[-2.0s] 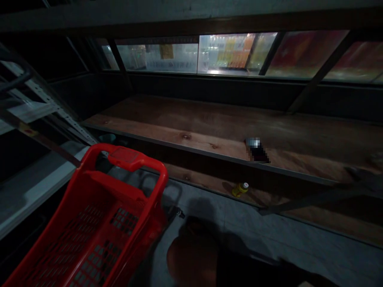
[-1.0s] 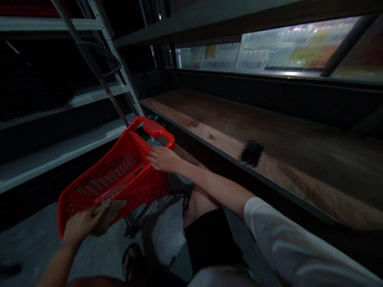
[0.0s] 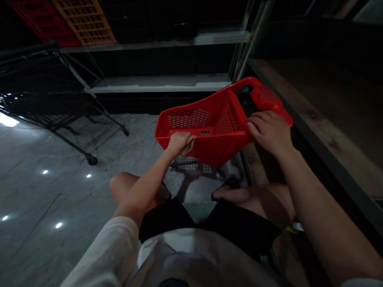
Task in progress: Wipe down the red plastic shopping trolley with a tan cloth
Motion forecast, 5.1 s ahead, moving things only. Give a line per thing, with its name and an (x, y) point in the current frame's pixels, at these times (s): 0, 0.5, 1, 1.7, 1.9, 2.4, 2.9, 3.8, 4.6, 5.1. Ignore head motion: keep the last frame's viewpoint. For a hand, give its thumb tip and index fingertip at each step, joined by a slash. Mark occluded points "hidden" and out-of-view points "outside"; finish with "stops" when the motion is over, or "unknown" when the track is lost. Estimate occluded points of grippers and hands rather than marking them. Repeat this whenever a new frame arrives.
red plastic shopping trolley: (212, 128) (199, 128) (183, 122) (188, 115) (192, 113) (200, 111) (208, 117) (217, 117) (209, 115) (207, 113)
tan cloth: (189, 146) (208, 142) (181, 153) (181, 132) (201, 138) (189, 130) (183, 125) (176, 112) (207, 98) (226, 109)
left hand: (193, 136)/(189, 138) (243, 130)/(241, 130) (200, 121)/(201, 128) (209, 128)/(215, 120) (193, 122)/(200, 121) (222, 136)/(227, 124) (176, 110)/(178, 108) (205, 97)/(204, 101) (228, 109)/(228, 106) (228, 118)/(229, 112)
right hand: (250, 122)/(248, 121) (261, 124)/(258, 112) (221, 105)/(213, 103) (226, 106)/(217, 104) (224, 107)/(219, 105) (237, 105)/(228, 108) (236, 108)/(233, 110) (236, 113)/(236, 119) stops

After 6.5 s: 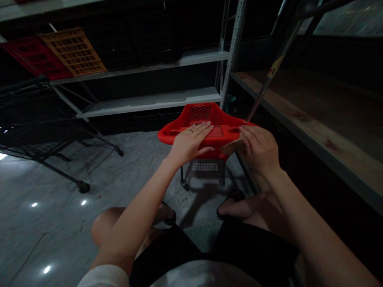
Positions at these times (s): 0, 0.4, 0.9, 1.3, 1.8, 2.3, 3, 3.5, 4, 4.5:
red plastic shopping trolley: (205, 130) (205, 129) (204, 130) (205, 130) (207, 127) (209, 130) (207, 128) (186, 127) (173, 132) (166, 132)
tan cloth: (235, 147) (217, 152) (236, 150) (239, 147) (254, 135) (242, 130) (258, 123) (218, 135) (206, 140) (185, 143)
left hand: (211, 147)/(213, 128) (206, 147)/(210, 128) (205, 148)/(207, 129) (208, 149)/(210, 130) (219, 145)/(223, 128) (206, 142)/(215, 126) (196, 143)/(202, 128) (201, 138)/(198, 135) (167, 141)/(172, 146) (173, 152)/(170, 152)
right hand: (241, 139)/(236, 128) (226, 143)/(218, 131) (239, 142)/(230, 134) (247, 142)/(242, 130) (238, 141)/(235, 126) (231, 144)/(230, 126) (253, 132)/(249, 123) (219, 137)/(212, 129) (209, 142)/(203, 137) (188, 147)/(179, 141)

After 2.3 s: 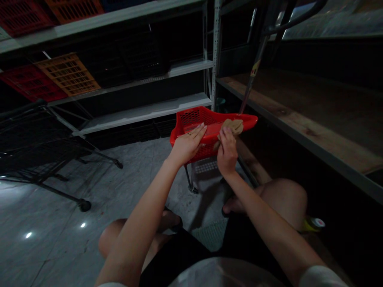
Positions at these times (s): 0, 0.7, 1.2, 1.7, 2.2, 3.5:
red plastic shopping trolley: (202, 132) (201, 130) (181, 131) (170, 137) (163, 137) (165, 140)
tan cloth: (232, 128) (245, 120) (211, 135) (202, 141) (182, 146) (174, 146)
left hand: (201, 142)/(208, 127) (192, 145)/(195, 131) (196, 140)/(193, 137) (165, 146)/(171, 150) (172, 155)/(169, 156) (132, 160)/(134, 167)
right hand: (224, 142)/(221, 126) (242, 129)/(238, 121) (212, 137)/(206, 130) (204, 143)/(198, 138) (185, 149)/(176, 145) (164, 154)/(156, 151)

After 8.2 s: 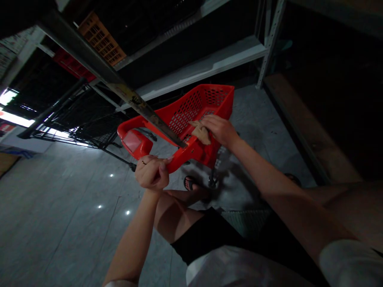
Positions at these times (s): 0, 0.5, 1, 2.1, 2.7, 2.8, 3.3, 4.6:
red plastic shopping trolley: (189, 124) (190, 127) (205, 126) (210, 129) (214, 128) (214, 129) (213, 127) (223, 115)
tan cloth: (200, 132) (203, 132) (207, 149) (271, 132) (253, 142) (261, 135) (252, 145) (217, 141)
left hand: (162, 164)/(170, 162) (159, 163)/(162, 160) (200, 146)/(192, 146) (204, 146)/(195, 151) (202, 148)/(196, 148) (196, 152)/(199, 145) (208, 153)/(215, 139) (207, 134)/(207, 131)
right hand: (204, 128)/(198, 127) (214, 125)/(208, 123) (205, 147)/(201, 137) (272, 130)/(266, 129) (225, 146)/(214, 140) (239, 143)/(227, 139) (224, 146)/(215, 140) (209, 152)/(209, 143)

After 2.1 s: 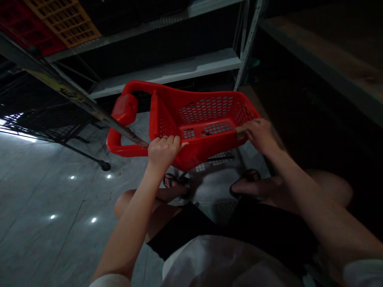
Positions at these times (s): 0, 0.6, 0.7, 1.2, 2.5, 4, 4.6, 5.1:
red plastic shopping trolley: (191, 125) (196, 124) (196, 125) (195, 123) (204, 112) (200, 114) stops
tan cloth: (242, 132) (229, 139) (235, 134) (228, 142) (198, 138) (226, 132) (214, 135) (199, 149)
left hand: (185, 141)/(176, 146) (183, 143)/(177, 143) (178, 147)/(181, 140) (189, 147)/(197, 134) (190, 129)/(189, 127) (189, 134)/(183, 130) (187, 134)/(182, 128) (184, 133)/(180, 128)
right hand: (243, 130)/(239, 130) (205, 142)/(195, 137) (217, 140)/(207, 136) (204, 142)/(196, 136) (190, 148)/(190, 139) (226, 136)/(228, 125) (214, 146)/(213, 132) (202, 159)/(197, 149)

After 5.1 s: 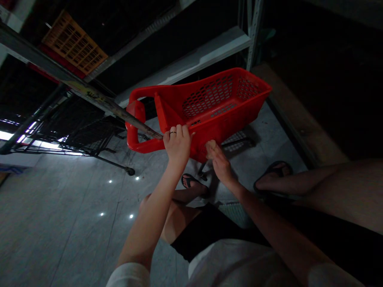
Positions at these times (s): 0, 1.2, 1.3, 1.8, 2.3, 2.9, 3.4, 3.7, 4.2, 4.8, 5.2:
red plastic shopping trolley: (203, 110) (205, 108) (205, 108) (199, 114) (195, 113) (198, 116) (196, 123) (196, 120) (197, 121) (197, 120) (192, 124)
tan cloth: (211, 147) (199, 149) (197, 145) (260, 120) (224, 128) (226, 125) (266, 116) (220, 143) (266, 114) (247, 126) (212, 151)
left hand: (191, 133)/(186, 129) (193, 133)/(187, 129) (193, 133)/(187, 129) (192, 135)/(185, 131) (190, 135)/(181, 132) (193, 136)/(183, 132) (189, 144)/(179, 139) (190, 139)/(179, 134) (189, 145)/(180, 139) (187, 143)/(180, 136) (219, 126)/(221, 118)
right hand: (216, 157)/(209, 147) (206, 160)/(197, 153) (203, 158)/(194, 151) (254, 129)/(268, 113) (220, 139)/(221, 124) (218, 139)/(222, 122) (249, 125)/(260, 112) (215, 150)/(220, 137) (253, 123)/(266, 110) (241, 131)/(253, 117) (204, 157)/(207, 144)

